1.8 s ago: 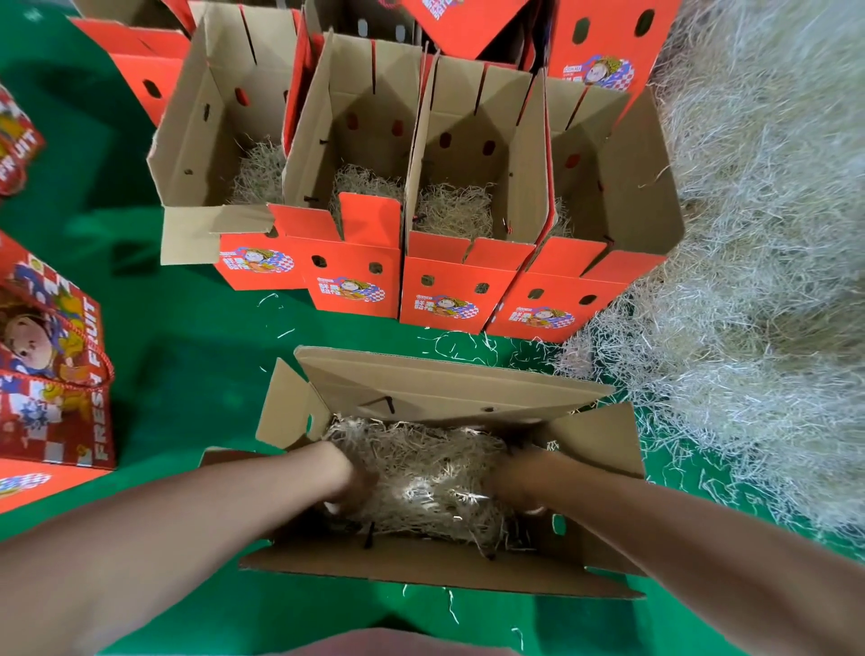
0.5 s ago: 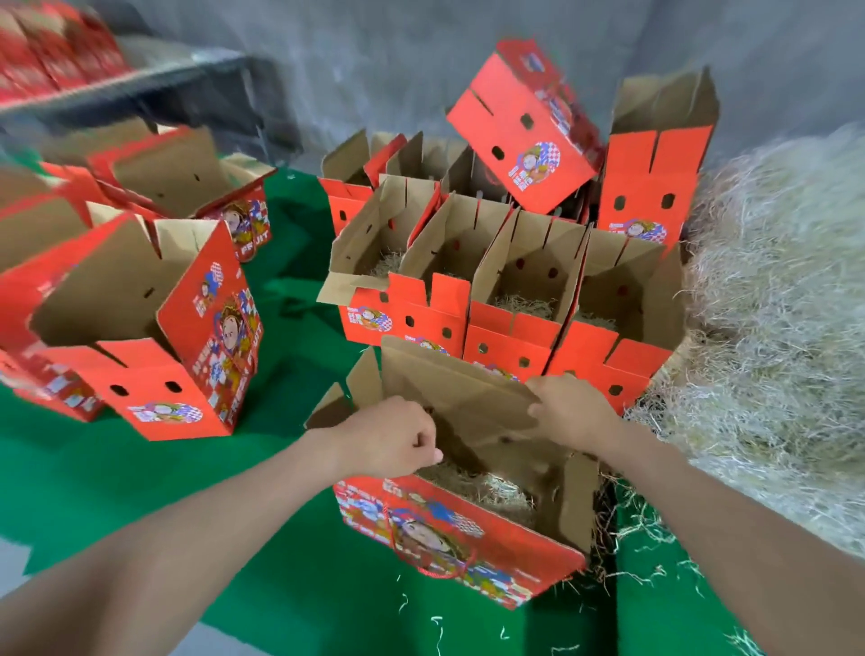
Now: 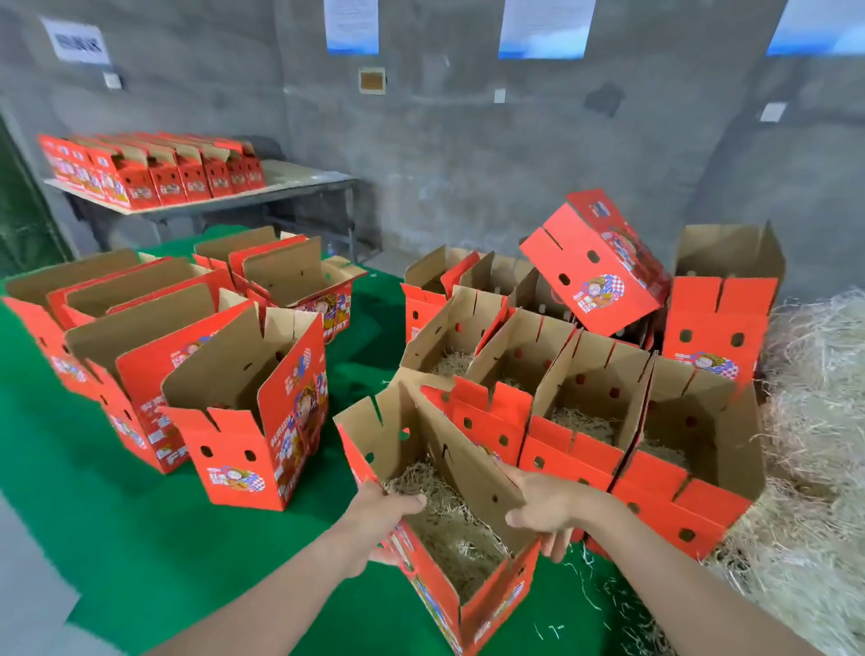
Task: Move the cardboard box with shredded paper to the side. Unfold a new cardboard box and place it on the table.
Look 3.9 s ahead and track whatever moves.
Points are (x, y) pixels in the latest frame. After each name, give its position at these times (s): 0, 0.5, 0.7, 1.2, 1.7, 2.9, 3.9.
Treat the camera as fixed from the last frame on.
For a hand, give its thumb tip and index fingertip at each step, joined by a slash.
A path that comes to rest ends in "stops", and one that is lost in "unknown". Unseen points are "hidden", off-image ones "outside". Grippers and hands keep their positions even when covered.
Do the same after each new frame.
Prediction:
red cardboard fruit box: (443, 514) (381, 396) (364, 266) (357, 279) (374, 322) (384, 327) (384, 327)
red cardboard fruit box: (250, 406) (250, 406) (250, 406) (250, 406) (250, 406) (241, 361) (477, 584)
bunch of shredded paper: (446, 527) (370, 408) (339, 299) (336, 270) (365, 312) (363, 309) hidden
left hand: (420, 504)/(388, 482) (332, 351)/(337, 348) (310, 257)/(327, 216) (310, 257)/(334, 230) (348, 306)/(353, 284) (256, 302)/(265, 291) (475, 473)/(482, 466)
right hand: (508, 514)/(491, 455) (460, 395)/(452, 352) (437, 314)/(435, 282) (405, 283)/(411, 258) (381, 322)/(410, 309) (287, 329)/(317, 341) (545, 509)/(547, 493)

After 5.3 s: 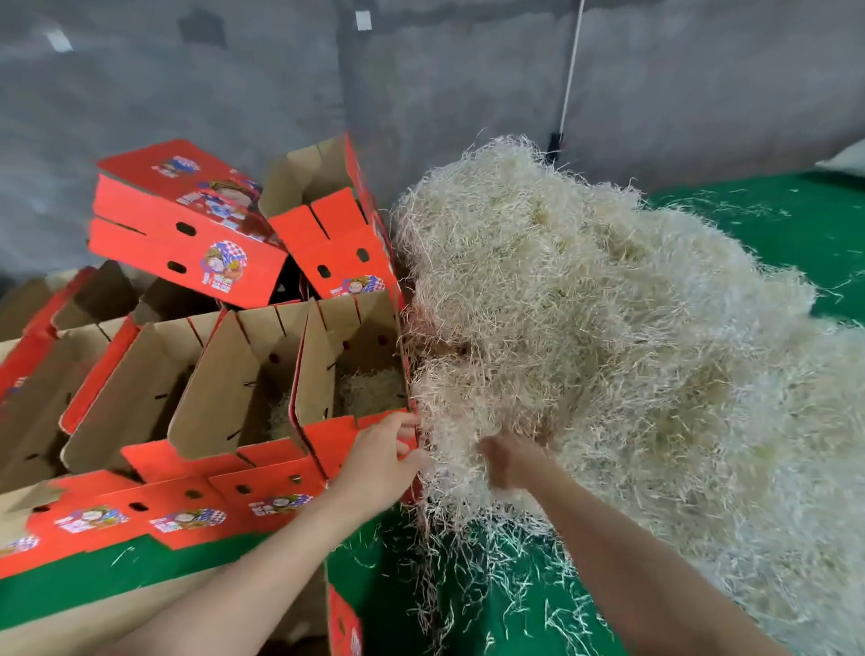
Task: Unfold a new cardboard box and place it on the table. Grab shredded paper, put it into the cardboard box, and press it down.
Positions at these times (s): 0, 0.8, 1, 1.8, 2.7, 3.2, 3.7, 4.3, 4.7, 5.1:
bunch of shredded paper: (457, 440) (464, 446) (467, 470) (436, 450) (467, 423) (426, 414) (402, 416) (403, 426) (470, 464) (481, 432)
left hand: (427, 447)/(420, 407) (433, 431)/(409, 416) (450, 458)/(413, 417) (388, 433)/(392, 404) (478, 467)/(426, 391) (403, 426)/(389, 412) (430, 425)/(426, 427) (394, 395)/(397, 407) (499, 464)/(474, 437) (438, 427)/(464, 386)
right hand: (496, 472)/(475, 431) (532, 499)/(505, 415) (520, 513)/(507, 490) (468, 432)/(461, 430) (496, 394)/(482, 384) (483, 512)/(503, 422) (412, 455)/(408, 416) (468, 478)/(474, 480) (541, 449)/(526, 425) (529, 420)/(527, 414)

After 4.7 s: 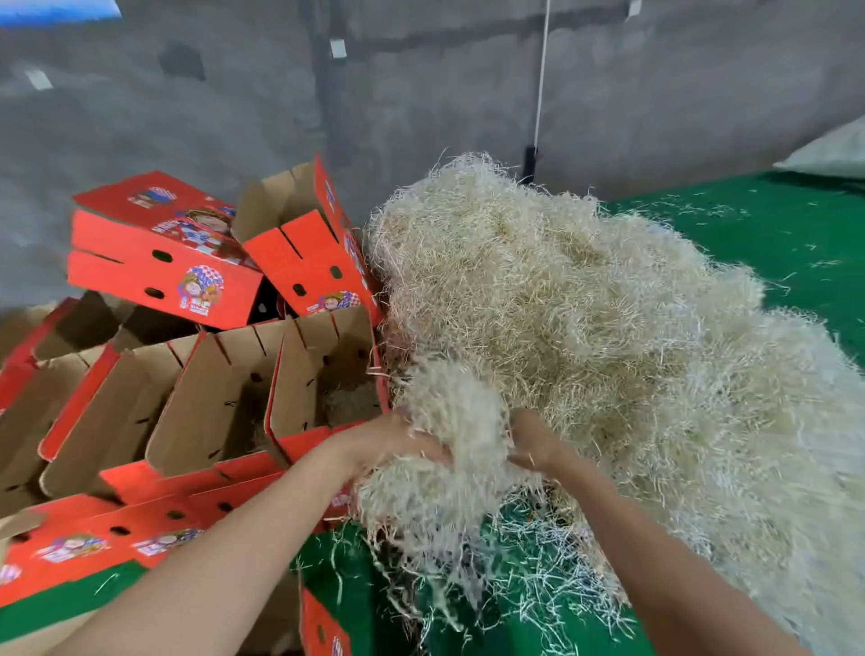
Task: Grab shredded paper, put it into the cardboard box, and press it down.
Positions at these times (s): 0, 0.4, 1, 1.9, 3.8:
bunch of shredded paper: (439, 467) (449, 435) (463, 374) (458, 327) (432, 247)
left hand: (459, 462)/(441, 440) (406, 432)/(431, 391) (442, 321)/(449, 317) (421, 261)/(428, 270) (341, 250)/(346, 194)
right hand: (509, 449)/(495, 427) (495, 421)/(494, 415) (541, 465)/(530, 449) (521, 488)/(523, 464) (557, 455)/(552, 477)

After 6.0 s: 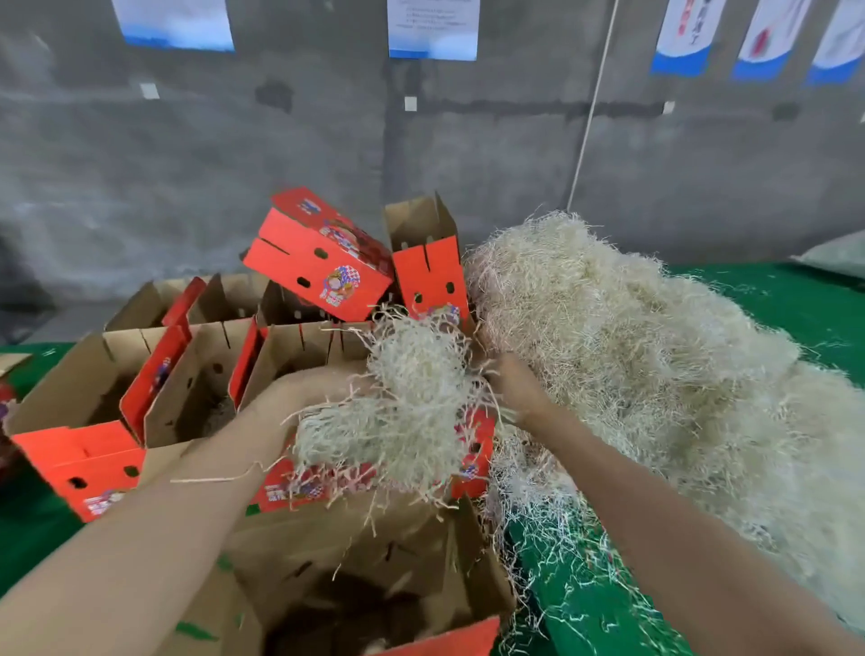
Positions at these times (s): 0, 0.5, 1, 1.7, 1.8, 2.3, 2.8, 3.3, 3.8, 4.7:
bunch of shredded paper: (399, 406) (443, 377) (311, 521) (344, 591) (342, 599) (357, 576) (355, 586) (347, 592) (349, 584) (343, 585)
right hand: (470, 386)/(467, 388) (508, 385)/(496, 321) (364, 552)/(333, 480) (378, 523)/(370, 545) (356, 541)/(357, 554) (467, 570)/(439, 514) (448, 583)/(405, 531) (385, 559)/(372, 530) (410, 552)/(417, 562) (377, 584)/(407, 532)

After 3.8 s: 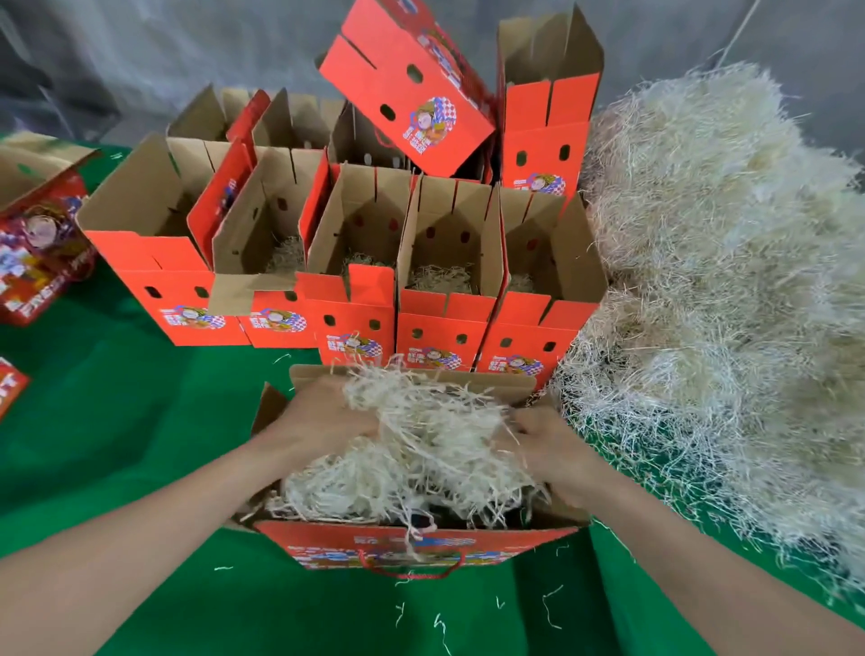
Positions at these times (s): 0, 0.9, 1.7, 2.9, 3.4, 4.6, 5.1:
bunch of shredded paper: (416, 453) (412, 454) (421, 461) (402, 465) (405, 457) (407, 463) (406, 469)
left hand: (377, 423)/(373, 407) (403, 432)/(394, 400) (392, 449)/(394, 425) (404, 396)/(391, 387) (389, 439)/(371, 415) unknown
right hand: (483, 440)/(490, 451) (453, 466)/(476, 417) (434, 462)/(472, 407) (400, 457)/(409, 430) (422, 450)/(462, 407) (489, 443)/(492, 454) (445, 452)/(460, 462)

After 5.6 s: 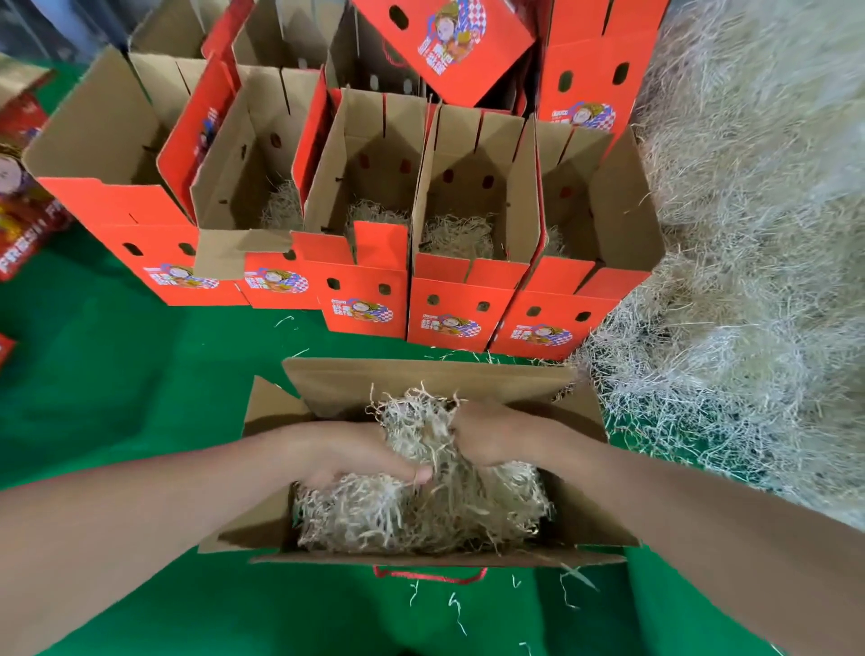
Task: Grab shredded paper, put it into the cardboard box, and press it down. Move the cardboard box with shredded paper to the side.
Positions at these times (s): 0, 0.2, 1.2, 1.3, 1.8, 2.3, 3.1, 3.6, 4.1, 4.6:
bunch of shredded paper: (422, 484) (414, 490) (417, 495) (415, 497) (422, 503) (409, 495) (411, 490) (423, 492) (415, 491) (419, 478)
left hand: (428, 486)/(384, 446) (398, 465)/(378, 453) (341, 510)/(348, 497) (333, 525)/(336, 514) (385, 458)/(390, 451) (336, 490)/(345, 468) (358, 485)/(377, 458) (365, 509)/(365, 507) (375, 481)/(378, 483) (378, 474)/(382, 465)
right hand: (471, 433)/(471, 454) (464, 445)/(469, 450) (405, 493)/(370, 476) (408, 488)/(387, 472) (434, 465)/(401, 460) (444, 529)/(435, 519) (450, 514)/(438, 507) (473, 458)/(461, 451) (479, 492)/(473, 498) (503, 492)/(497, 488)

